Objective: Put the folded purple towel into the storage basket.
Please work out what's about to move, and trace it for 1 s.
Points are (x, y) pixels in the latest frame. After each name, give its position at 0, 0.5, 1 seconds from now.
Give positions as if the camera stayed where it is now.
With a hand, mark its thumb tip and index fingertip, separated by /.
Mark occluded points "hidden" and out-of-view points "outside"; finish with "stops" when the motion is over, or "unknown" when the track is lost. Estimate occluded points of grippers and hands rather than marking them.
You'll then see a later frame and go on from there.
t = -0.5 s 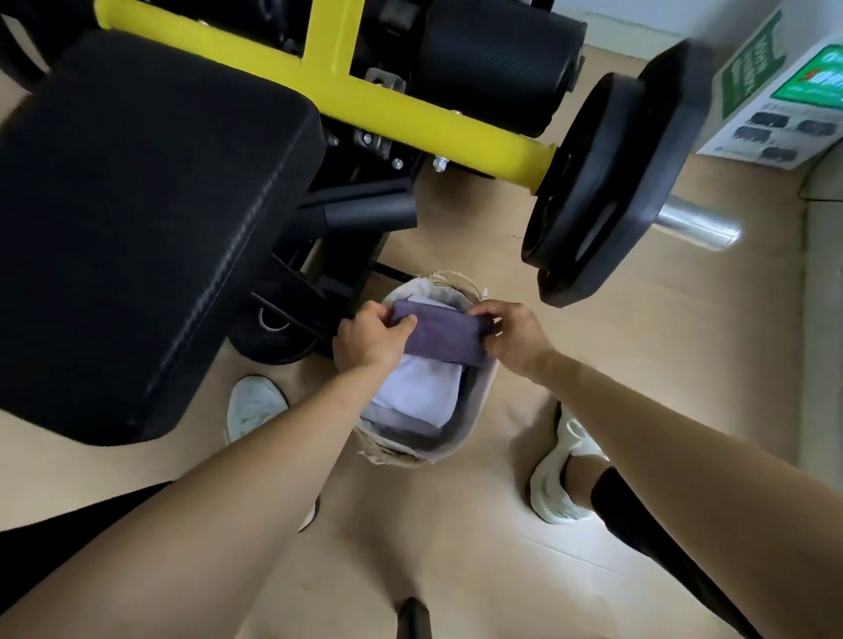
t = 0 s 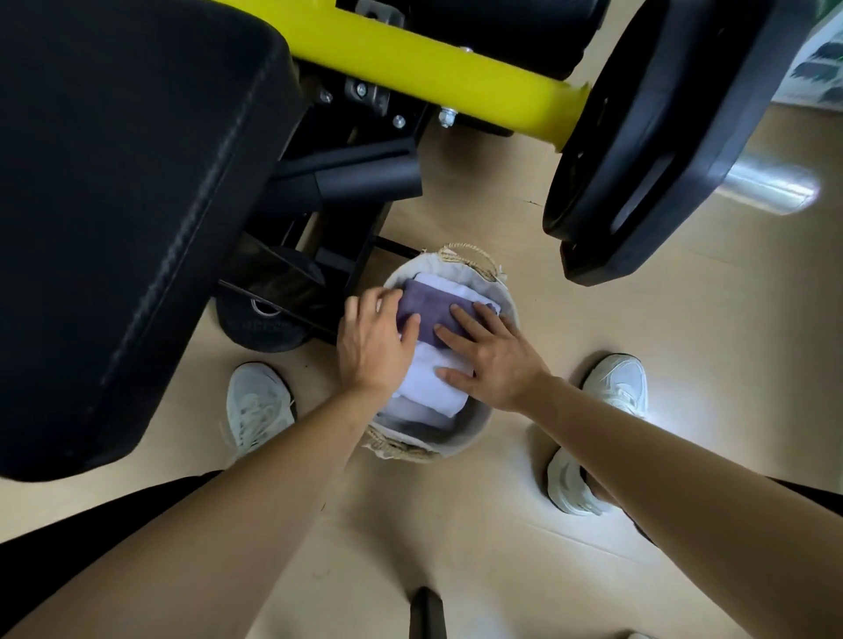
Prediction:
left hand: (415, 320)/(395, 301) (409, 395)/(393, 339) (401, 390)/(386, 339)
right hand: (440, 372)/(439, 330) (420, 410)/(428, 328) (444, 395)/(439, 342)

